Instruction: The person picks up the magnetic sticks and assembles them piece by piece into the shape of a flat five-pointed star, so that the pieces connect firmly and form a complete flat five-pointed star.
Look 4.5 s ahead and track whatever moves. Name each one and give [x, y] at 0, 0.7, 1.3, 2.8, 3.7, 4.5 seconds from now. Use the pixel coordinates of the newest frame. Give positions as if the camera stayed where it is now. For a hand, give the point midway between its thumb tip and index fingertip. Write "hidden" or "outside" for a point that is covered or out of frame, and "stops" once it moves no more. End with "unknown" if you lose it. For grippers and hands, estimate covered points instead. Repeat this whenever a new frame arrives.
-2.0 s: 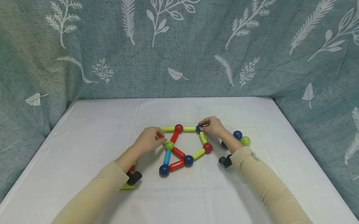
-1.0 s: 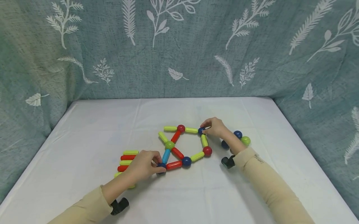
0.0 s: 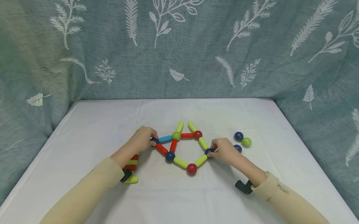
green magnetic ball: [247, 142] [247, 142] [246, 142] [186, 117] [187, 119] [188, 120]
right hand: [201, 152] [226, 131] [237, 138] [179, 116] [182, 118] [203, 151]

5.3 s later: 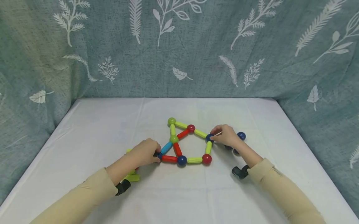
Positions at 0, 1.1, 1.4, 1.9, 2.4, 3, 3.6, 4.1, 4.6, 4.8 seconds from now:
green magnetic ball: [172, 122] [161, 130] stops
lime green magnetic stick: hidden hidden [136, 151] [135, 151] [144, 134] [182, 116] [190, 121] stops
left hand: [154, 157] [151, 157] [132, 147] [126, 149] [136, 134] [173, 118] [181, 124] [173, 120] [157, 128] [157, 129]
right hand: [203, 136] [197, 127] stops

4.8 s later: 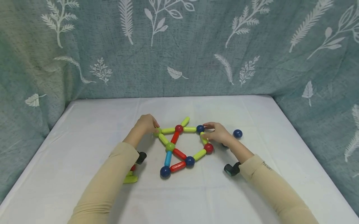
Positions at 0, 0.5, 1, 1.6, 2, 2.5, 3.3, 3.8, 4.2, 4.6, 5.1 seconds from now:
green magnetic ball: [157, 132] [154, 141] [154, 160] [162, 171] stops
lime green magnetic stick: [185, 122] [179, 124] [167, 130] [163, 137] stops
red magnetic stick: [128, 157] [128, 157] [128, 157] [128, 157] [129, 157] [129, 157] [158, 128] [167, 129] stops
left hand: [153, 130] [148, 138] [149, 157] [155, 167] [133, 154] [120, 156] [148, 128] [158, 128] [158, 128] [158, 128] [160, 148]
right hand: [195, 131] [200, 143] [195, 133] [191, 127] stops

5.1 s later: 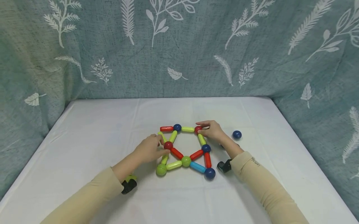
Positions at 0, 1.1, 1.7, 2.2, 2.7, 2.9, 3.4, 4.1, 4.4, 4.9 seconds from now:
green magnetic ball: [162, 170] [151, 138] stops
lime green magnetic stick: [162, 136] [179, 125] stops
red magnetic stick: [167, 129] [188, 124] stops
dark blue magnetic ball: [237, 135] [237, 135] [237, 135] [237, 135] [237, 135] [235, 135] [209, 121] [184, 115] stops
left hand: [160, 148] [148, 139] stops
right hand: [190, 127] [196, 149] [201, 145] [223, 126] [228, 133] [227, 132] [202, 120] [178, 114] [177, 117] [180, 118]

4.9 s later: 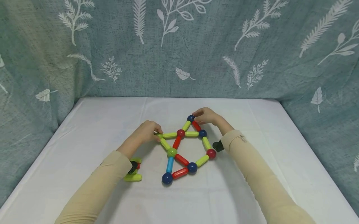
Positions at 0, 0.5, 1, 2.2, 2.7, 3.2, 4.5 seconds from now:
green magnetic ball: [160, 136] [160, 136] [160, 136] [167, 167] stops
lime green magnetic stick: [186, 126] [186, 126] [186, 126] [167, 137] stops
red magnetic stick: [196, 126] [196, 126] [196, 126] [173, 129] stops
dark blue magnetic ball: [191, 118] [191, 118] [191, 118] [162, 129] stops
lime green magnetic stick: [136, 160] [136, 160] [136, 160] [136, 160] [136, 160] [135, 160] [184, 118]
left hand: [155, 137] [156, 137] [156, 137] [161, 169] [149, 163] [127, 159] [175, 119]
right hand: [186, 118] [199, 132] [203, 150] [197, 128] stops

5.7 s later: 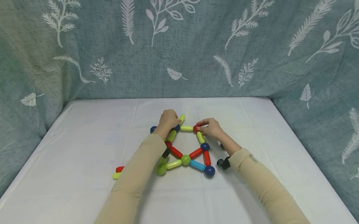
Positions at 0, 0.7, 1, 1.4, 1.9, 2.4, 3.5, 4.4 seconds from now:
green magnetic ball: [162, 169] [162, 169] [162, 169] [162, 169] [162, 169] [164, 173] [198, 173] [209, 169]
lime green magnetic stick: [161, 137] [161, 137] [161, 137] [161, 137] [161, 137] [156, 143] [165, 160] [174, 165]
red magnetic stick: [166, 129] [166, 129] [166, 129] [166, 129] [166, 129] [158, 133] [158, 150] [164, 158]
dark blue magnetic ball: [153, 129] [155, 130] [155, 130] [155, 130] [155, 130] [148, 136] [152, 162] [162, 171]
lime green magnetic stick: [182, 119] [181, 120] [181, 120] [181, 120] [181, 120] [172, 120] [158, 131] [157, 139]
left hand: [171, 120] [149, 128] [149, 127] [150, 128] [150, 128] [142, 134] [147, 160] [126, 161]
right hand: [190, 126] [190, 126] [190, 126] [194, 143] [199, 168] [200, 160] [207, 134] [207, 129]

